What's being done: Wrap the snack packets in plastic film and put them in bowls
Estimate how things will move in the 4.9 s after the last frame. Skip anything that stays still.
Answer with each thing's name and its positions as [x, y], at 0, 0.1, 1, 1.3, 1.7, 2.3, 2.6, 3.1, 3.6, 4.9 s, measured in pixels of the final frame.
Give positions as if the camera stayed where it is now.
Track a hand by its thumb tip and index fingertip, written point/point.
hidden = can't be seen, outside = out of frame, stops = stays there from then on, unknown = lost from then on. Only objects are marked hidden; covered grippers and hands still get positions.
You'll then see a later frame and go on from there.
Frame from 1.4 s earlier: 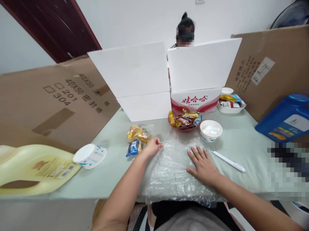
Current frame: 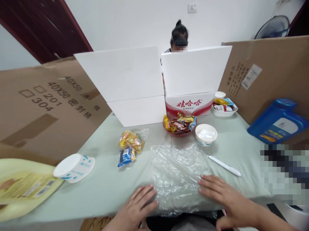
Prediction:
clear plastic film sheet: [178, 178] [177, 181] [176, 170] [176, 169] [176, 170] [182, 176] [183, 183] [183, 177] [181, 174] [198, 183]
left hand: [148, 221]/[157, 203] [146, 214]/[155, 209] [151, 164]/[150, 160] [151, 164]/[151, 161] [164, 173]/[163, 162] [160, 207]/[163, 196] [157, 207]/[162, 202] [154, 180]/[156, 178] [153, 170]/[152, 163] [195, 212]/[198, 203]
right hand: [214, 216]/[199, 188] [217, 216]/[204, 203] [203, 159]/[201, 153] [200, 156]/[201, 151] [189, 167]/[186, 157] [216, 201]/[206, 185] [219, 203]/[211, 192] [214, 175]/[209, 173] [207, 170]/[206, 161] [211, 182]/[206, 186]

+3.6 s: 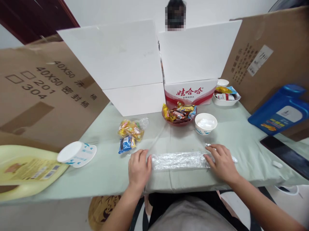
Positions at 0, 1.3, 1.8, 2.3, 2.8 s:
clear plastic film sheet: [179, 160] [195, 168] [191, 165] stops
left hand: [152, 156]/[151, 150] [191, 192]/[194, 185] [187, 189]/[189, 188] [186, 166]/[186, 164] [185, 168]/[188, 167]
right hand: [204, 156]/[204, 149] [208, 167]/[202, 170] [186, 153]/[183, 147] [189, 148]/[186, 142] [203, 186]/[191, 180]

